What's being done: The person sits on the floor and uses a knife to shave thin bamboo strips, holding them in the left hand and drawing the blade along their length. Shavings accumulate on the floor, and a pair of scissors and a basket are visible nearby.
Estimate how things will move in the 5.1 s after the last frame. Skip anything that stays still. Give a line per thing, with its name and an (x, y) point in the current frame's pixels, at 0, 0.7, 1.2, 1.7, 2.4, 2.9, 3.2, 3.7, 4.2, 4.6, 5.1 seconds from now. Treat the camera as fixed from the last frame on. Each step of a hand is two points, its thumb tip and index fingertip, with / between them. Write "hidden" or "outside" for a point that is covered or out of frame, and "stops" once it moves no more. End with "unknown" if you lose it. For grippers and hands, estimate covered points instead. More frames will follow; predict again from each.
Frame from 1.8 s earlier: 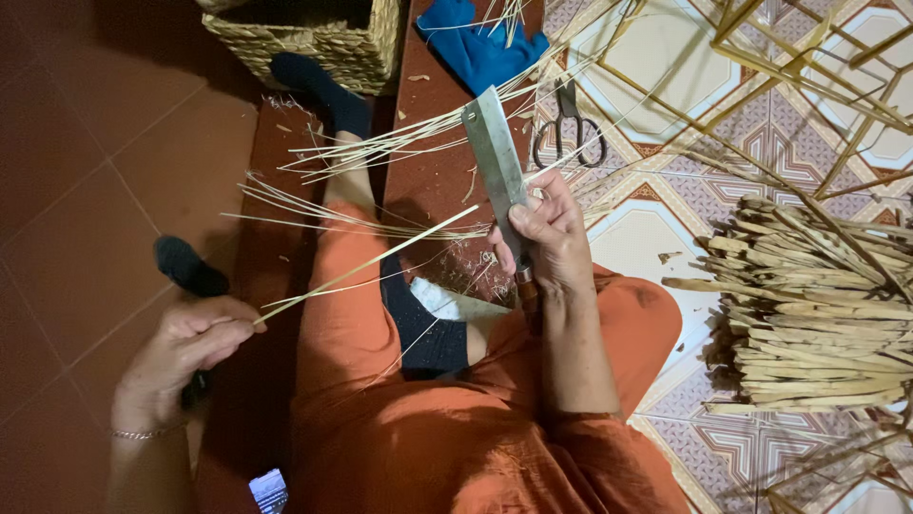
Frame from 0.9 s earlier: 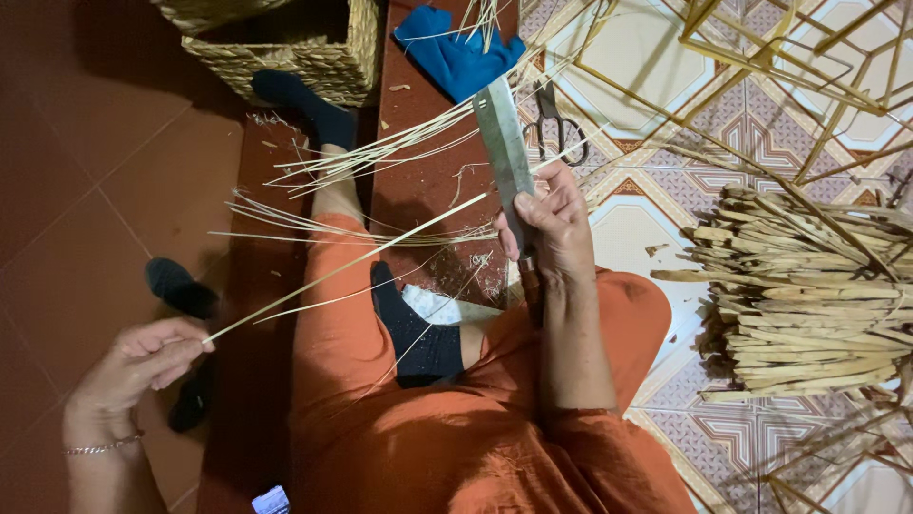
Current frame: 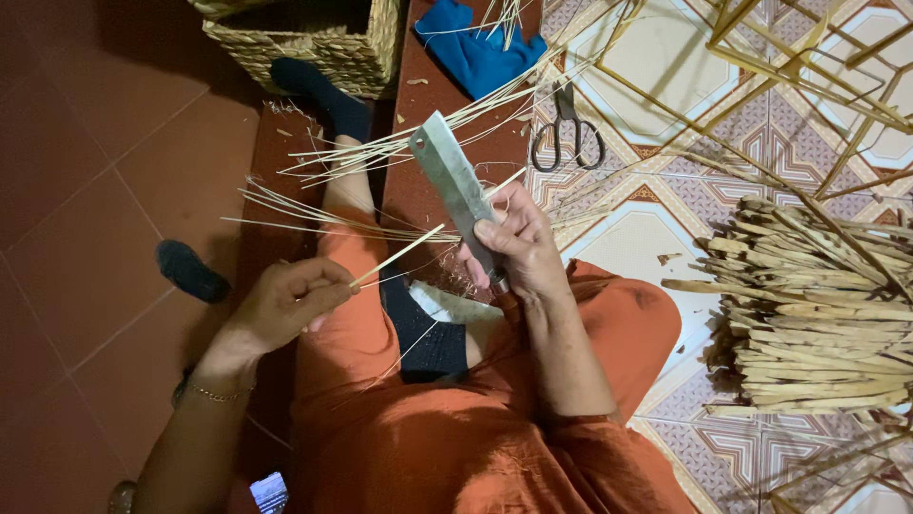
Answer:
knife with wooden handle: (471, 211) (570, 194) (480, 231) (446, 234) (431, 237) (416, 241) (422, 237) (478, 204) (427, 236) (437, 222) (461, 216)
thin bamboo strip: (378, 268) (7, 204) (189, 228) (377, 217) (457, 197) (456, 200) (460, 196) (439, 219) (450, 212) (401, 245) (394, 247)
left hand: (346, 291)/(352, 291) (51, 244)/(46, 240) (176, 230)/(157, 219) (348, 241)/(365, 234) (377, 242)/(383, 239) (376, 254)/(380, 249) (366, 264)/(369, 255) (310, 294)/(312, 284) (374, 260)/(376, 250) (353, 271)/(357, 262) (306, 292)/(310, 285)
right hand: (481, 225)/(488, 205) (583, 173)/(579, 161) (479, 219)/(467, 202) (447, 235)/(435, 197) (440, 241)/(431, 218) (426, 248)/(423, 227) (435, 244)/(431, 223) (483, 214)/(489, 192) (436, 244)/(435, 225) (451, 238)/(451, 217) (471, 227)/(474, 208)

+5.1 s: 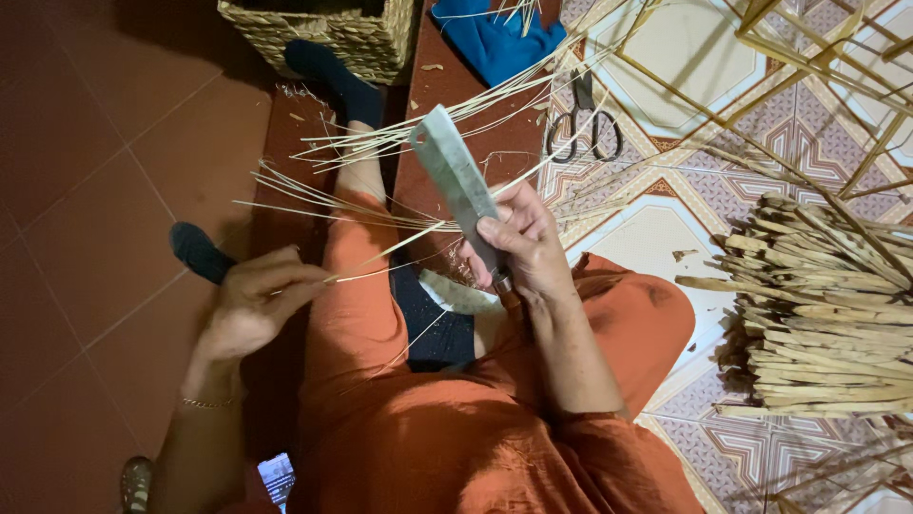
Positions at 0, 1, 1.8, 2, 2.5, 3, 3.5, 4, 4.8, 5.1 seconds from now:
knife with wooden handle: (475, 211) (429, 236) (482, 210) (499, 204) (533, 196) (488, 208) (446, 226) (476, 213) (659, 174) (682, 211)
thin bamboo strip: (407, 241) (402, 254) (399, 252) (398, 251) (392, 252) (377, 229) (386, 240) (397, 236) (321, 230) (360, 150)
left hand: (317, 285)/(321, 278) (389, 266)/(393, 255) (323, 293)/(329, 284) (298, 303)/(305, 293) (269, 314)/(279, 302) (320, 261)/(325, 249) (324, 260)/(336, 253) (310, 272)/(319, 262) (267, 255)/(269, 243) (357, 151)/(359, 149)
right hand: (485, 223)/(489, 203) (441, 246)/(443, 228) (490, 222)/(495, 202) (505, 218)/(513, 198) (541, 203)/(550, 187) (490, 220)/(481, 189) (458, 238)/(455, 211) (487, 226)/(488, 198) (662, 165)/(671, 159) (722, 182)/(714, 174)

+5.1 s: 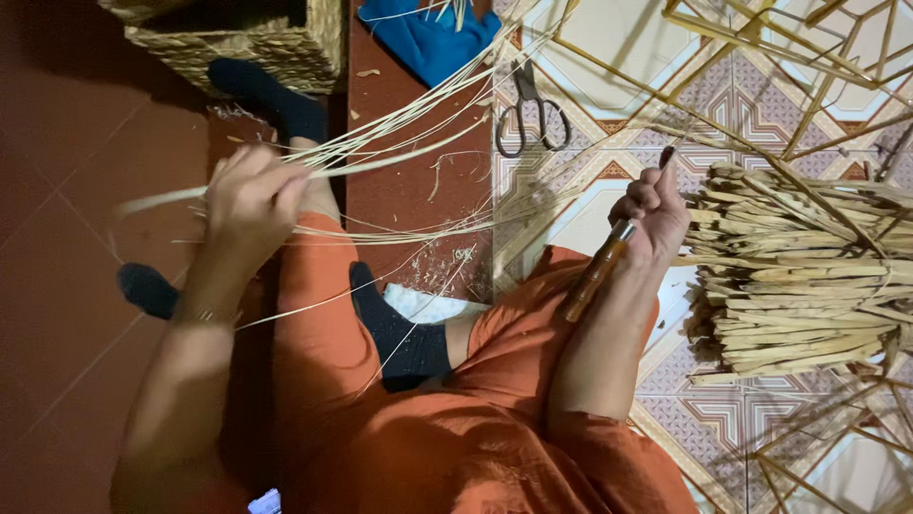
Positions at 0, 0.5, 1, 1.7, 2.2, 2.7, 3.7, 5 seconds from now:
knife with wooden handle: (642, 197) (636, 188) (639, 183) (636, 175) (515, 172) (449, 199) (420, 224) (412, 233)
thin bamboo strip: (300, 176) (377, 84) hidden hidden hidden hidden hidden hidden
thin bamboo strip: (388, 273) (388, 273) (385, 256) (379, 227) (381, 194) (399, 202) (375, 225) (360, 236)
left hand: (297, 177)/(299, 175) (413, 78)/(413, 73) (408, 183)/(404, 190) (379, 233)/(377, 225) (374, 201)/(383, 201) (356, 231)/(364, 229) (309, 286)/(313, 285) (308, 281)/(316, 279)
right hand: (679, 164)/(670, 158) (661, 165)/(655, 150) (668, 161)/(657, 144) (661, 145)/(654, 141) (519, 169)/(519, 161) (449, 194)/(440, 170) (418, 217)/(411, 197) (410, 225)/(402, 203)

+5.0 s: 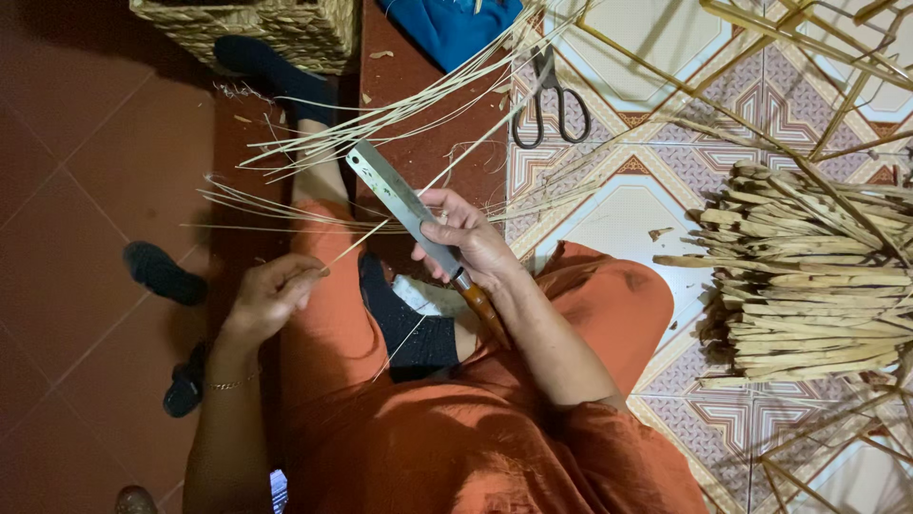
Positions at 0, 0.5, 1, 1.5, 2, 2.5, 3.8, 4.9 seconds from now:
knife with wooden handle: (425, 233) (470, 202) (532, 180) (636, 175) (639, 172) (614, 163) (497, 194) (422, 237)
thin bamboo strip: (371, 233) (365, 231) (361, 229) (328, 226) (278, 134) (99, 224) (397, 185) (431, 197)
left hand: (315, 275)/(324, 274) (287, 281)/(295, 277) (265, 284)/(271, 279) (259, 260)/(263, 256) (253, 170)/(252, 169) (16, 191)/(34, 201) (357, 210)/(331, 170) (363, 259)/(373, 258)
right hand: (424, 225)/(415, 201) (469, 194)/(463, 167) (531, 163)/(536, 141) (649, 150)/(662, 122) (659, 153)/(657, 127) (627, 144)/(623, 115) (507, 190)/(486, 149) (425, 233)/(419, 217)

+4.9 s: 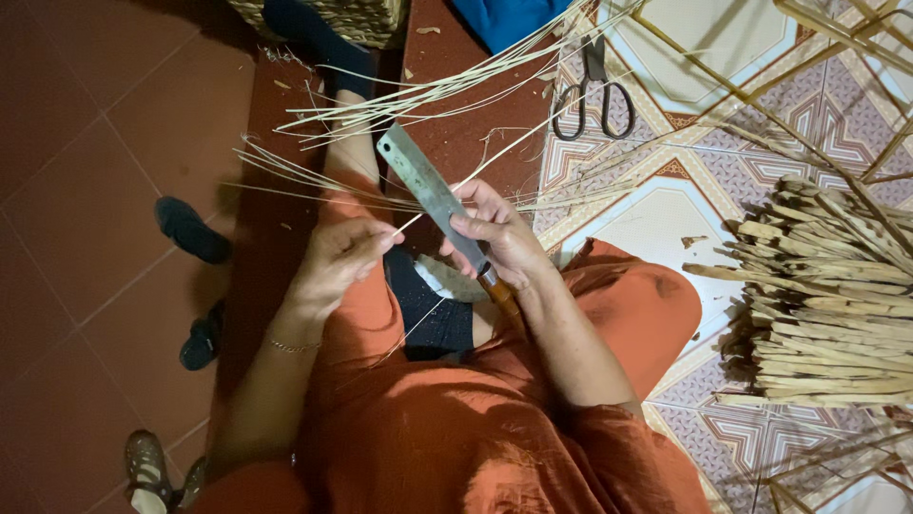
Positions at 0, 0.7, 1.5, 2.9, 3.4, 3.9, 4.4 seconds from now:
knife with wooden handle: (451, 221) (479, 204) (462, 214) (546, 172) (481, 204) (468, 210) (472, 210)
thin bamboo strip: (464, 181) (427, 207) (416, 218) (409, 217) (440, 207) (433, 219) (421, 222)
left hand: (388, 239)/(399, 239) (349, 251)/(357, 252) (386, 240)/(397, 243) (328, 266)/(338, 256) (432, 220)/(435, 221) (414, 230)/(424, 236) (403, 231)/(414, 238)
right hand: (454, 218)/(449, 201) (480, 201)/(481, 186) (466, 209)/(465, 193) (551, 166)/(562, 148) (485, 197)/(481, 178) (472, 209)/(470, 195) (478, 203)/(478, 189)

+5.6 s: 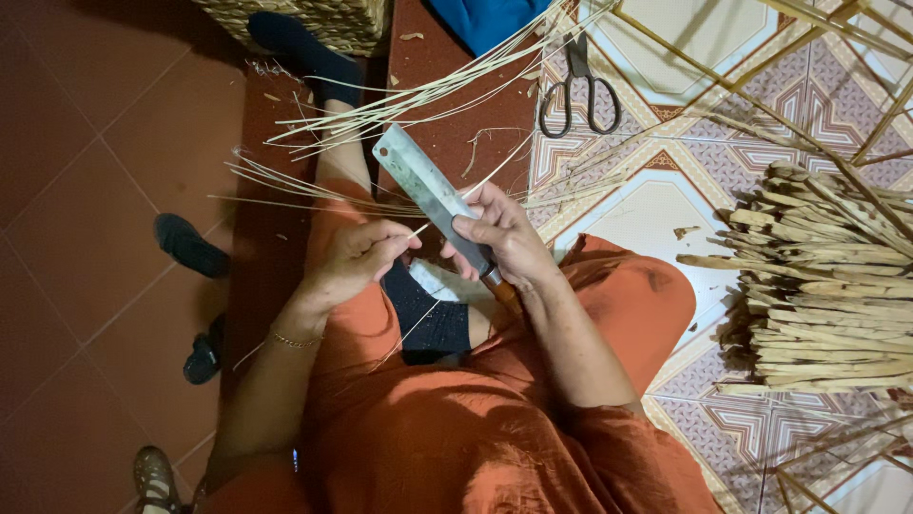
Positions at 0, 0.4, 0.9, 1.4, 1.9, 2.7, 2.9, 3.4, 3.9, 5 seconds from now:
knife with wooden handle: (449, 221) (484, 201) (544, 180) (519, 187) (618, 181) (664, 184) (667, 181) (671, 167) (654, 174) (519, 206)
thin bamboo strip: (407, 238) (393, 246) (362, 244) (394, 213) (333, 165) (411, 44) (431, 39) (385, 88) stops
thin bamboo strip: hidden hidden hidden hidden hidden hidden hidden hidden (418, 199) (443, 184)
left hand: (402, 243)/(415, 249) (383, 253)/(396, 258) (365, 247)/(377, 248) (354, 248)/(362, 251) (349, 151)/(354, 149) (456, 17)/(460, 19) (449, 30)/(450, 19) (422, 189)/(421, 187) (412, 193)/(417, 199) (432, 189)/(438, 186)
right hand: (459, 219)/(454, 203) (494, 199)/(491, 187) (544, 167)/(538, 145) (522, 169)/(519, 145) (631, 149)/(626, 139) (686, 159)/(683, 141) (689, 160)/(685, 140) (693, 152)/(689, 129) (677, 143)/(675, 138) (517, 185)/(511, 175)

